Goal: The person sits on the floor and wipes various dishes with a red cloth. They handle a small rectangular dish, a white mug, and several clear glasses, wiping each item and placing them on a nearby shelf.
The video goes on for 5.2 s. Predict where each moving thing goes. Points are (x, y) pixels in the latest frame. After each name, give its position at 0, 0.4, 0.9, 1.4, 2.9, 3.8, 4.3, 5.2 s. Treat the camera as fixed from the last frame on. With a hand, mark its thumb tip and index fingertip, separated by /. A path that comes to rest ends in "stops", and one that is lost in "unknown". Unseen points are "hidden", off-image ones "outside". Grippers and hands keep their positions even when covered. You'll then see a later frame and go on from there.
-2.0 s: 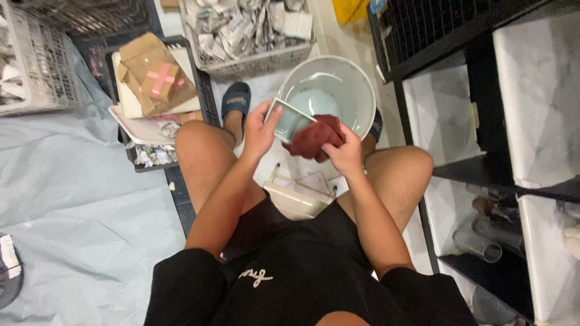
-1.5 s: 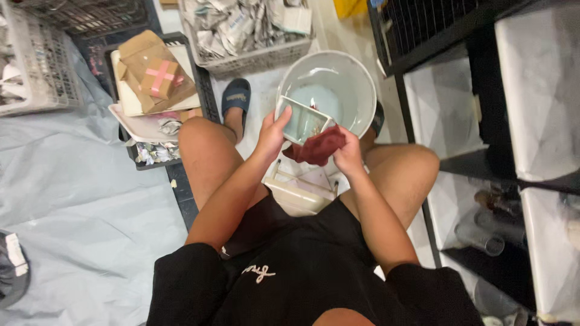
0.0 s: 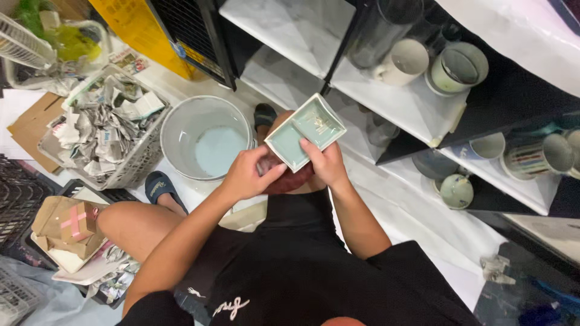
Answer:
pale green rectangular divided dish: (305, 132) (307, 118) (277, 19) (301, 26) hidden hidden (323, 30) hidden
dark red cloth: (288, 177) (311, 169) (297, 176) (301, 185) (358, 203) (321, 192) (281, 207) (234, 158)
white mug with yellow print: (404, 62) (404, 62) (404, 62) (404, 62) (404, 62) (312, 122) (202, 145) (221, 174)
left hand: (281, 167)/(280, 158) (273, 126)/(280, 140) (263, 38)/(271, 49) (281, 9)/(271, 15) (394, 132)/(397, 98) (281, 138)/(286, 143) (210, 161)/(202, 161) (211, 189)/(223, 192)
right hand: (304, 142)/(301, 127) (320, 146)/(312, 140) (307, 168)/(304, 167) (303, 176)/(300, 176) (397, 200)/(386, 198) (350, 189)/(343, 188) (290, 187)/(284, 187) (243, 191)/(231, 177)

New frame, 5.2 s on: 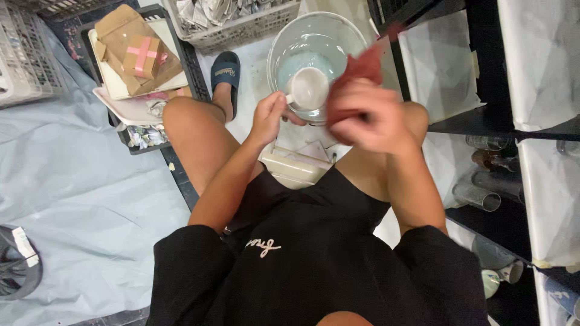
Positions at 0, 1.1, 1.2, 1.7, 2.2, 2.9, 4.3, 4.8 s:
dark red cloth: (355, 86) (300, 106) (308, 102) (310, 99) (315, 96) (302, 110) (354, 85) (325, 97)
white mug with yellow print: (308, 89) (288, 87) (301, 81) (294, 89) (296, 85) (286, 94) (330, 73) (306, 91)
left hand: (280, 95)/(288, 105) (285, 91)/(280, 81) (275, 86)/(271, 65) (283, 80)/(286, 78) (291, 80)/(290, 78) (292, 83)/(286, 92) (299, 89)/(298, 71) (296, 108)/(292, 80)
right hand: (339, 126)/(338, 104) (306, 114)/(302, 106) (312, 105)/(308, 96) (313, 102)/(307, 88) (314, 96)/(311, 84) (299, 118)/(298, 103) (352, 92)/(350, 72) (319, 107)/(316, 84)

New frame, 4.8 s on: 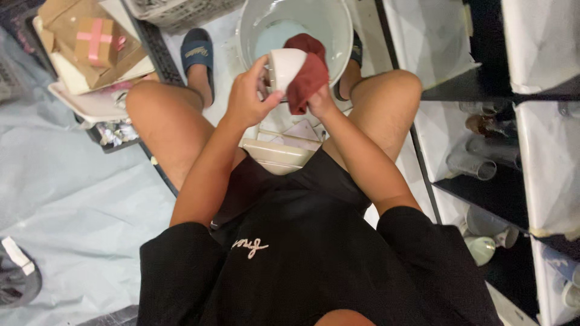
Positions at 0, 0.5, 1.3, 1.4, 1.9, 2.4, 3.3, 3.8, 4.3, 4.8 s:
dark red cloth: (308, 74) (313, 74) (327, 69) (327, 66) (326, 47) (338, 46) (307, 44) (261, 81) (299, 75) (291, 82)
white mug with yellow print: (286, 70) (292, 67) (295, 69) (297, 67) (297, 69) (274, 71) (277, 74) (273, 72) (270, 70) (268, 77)
left hand: (277, 90)/(270, 58) (283, 85)/(285, 72) (291, 101)/(270, 47) (293, 99)/(270, 50) (282, 86)/(274, 73) (281, 102)/(246, 86) (285, 95)/(255, 85) (275, 83)/(273, 61) (275, 70)/(270, 67) (270, 55)/(270, 66)
right hand: (302, 85)/(298, 60) (303, 86)/(308, 59) (330, 44)/(298, 40) (332, 44)/(300, 39) (324, 51)/(311, 42) (348, 52)/(344, 35) (332, 48)/(320, 25) (283, 111)/(271, 75) (287, 98)/(285, 79) (291, 103)/(281, 85)

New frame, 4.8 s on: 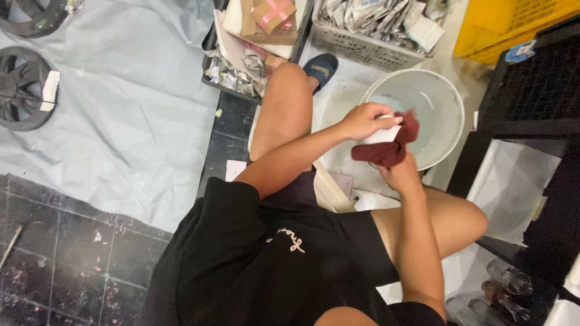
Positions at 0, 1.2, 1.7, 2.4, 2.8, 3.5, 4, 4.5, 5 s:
dark red cloth: (388, 147) (402, 143) (398, 141) (413, 145) (405, 157) (389, 164) (388, 162) (394, 144) (379, 157)
white mug with yellow print: (382, 133) (399, 124) (397, 123) (400, 117) (398, 133) (390, 142) (387, 142) (380, 132) (382, 136)
left hand: (399, 121)/(387, 126) (385, 135)/(393, 110) (376, 123)/(387, 118) (381, 105)/(394, 119) (380, 121)/(386, 124) (376, 146)/(378, 128) (379, 148)/(390, 117) (377, 134)/(380, 115) (377, 158)/(394, 118)
right hand: (375, 160)/(379, 143) (385, 144)/(394, 132) (381, 149)/(397, 131) (397, 154)/(384, 151) (390, 159)/(381, 160) (378, 163)/(380, 150) (410, 150)/(403, 135) (363, 152)/(365, 144) (393, 148)/(388, 140)

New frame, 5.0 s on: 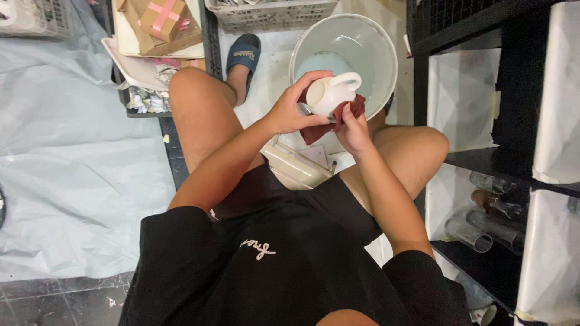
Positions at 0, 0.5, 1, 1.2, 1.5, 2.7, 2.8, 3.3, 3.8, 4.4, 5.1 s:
dark red cloth: (337, 118) (344, 110) (340, 110) (345, 109) (344, 108) (385, 99) (392, 91) (326, 82) (303, 98) (301, 97) (335, 98)
left hand: (325, 123)/(329, 75) (324, 130)/(327, 84) (324, 119)/(312, 92) (327, 126)/(321, 91) (329, 118)/(326, 76) (314, 74)/(329, 62) (321, 78)/(335, 64) (328, 88)/(335, 69) (328, 125)/(333, 84) (333, 122)/(339, 101) (311, 102)/(309, 99)
right hand: (348, 103)/(341, 96) (343, 114)/(332, 100) (319, 129)/(323, 102) (337, 123)/(331, 94) (359, 95)/(333, 89) (397, 88)/(405, 72) (400, 87)/(407, 70) (339, 141)/(324, 117) (323, 120)/(332, 88) (330, 132)/(349, 84) (355, 101)/(356, 78)

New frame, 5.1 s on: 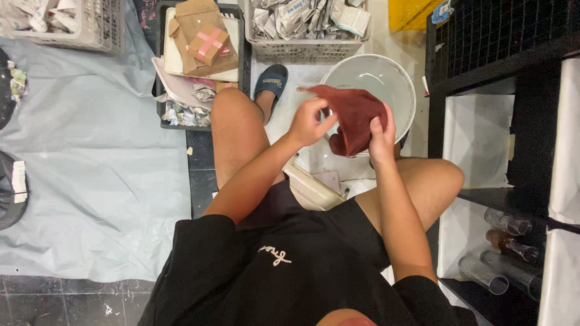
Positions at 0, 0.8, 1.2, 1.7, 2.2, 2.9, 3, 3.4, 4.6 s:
dark red cloth: (355, 116) (351, 127) (343, 115) (345, 123) (334, 122) (344, 117) (346, 117) (344, 117) (336, 125)
left hand: (333, 117)/(331, 114) (350, 127)/(354, 101) (334, 99)/(341, 87) (345, 131)/(347, 96) (336, 118)/(340, 104) (344, 122)/(344, 97) (345, 121)/(345, 93) (343, 105)/(348, 87) (341, 101)/(344, 103)
right hand: (374, 120)/(376, 100) (375, 119)/(374, 104) (364, 118)/(358, 113) (365, 122)/(361, 119) (350, 125)/(348, 120) (362, 118)/(359, 114) (364, 117)/(362, 113) (365, 118)/(362, 114) (356, 115)/(353, 109)

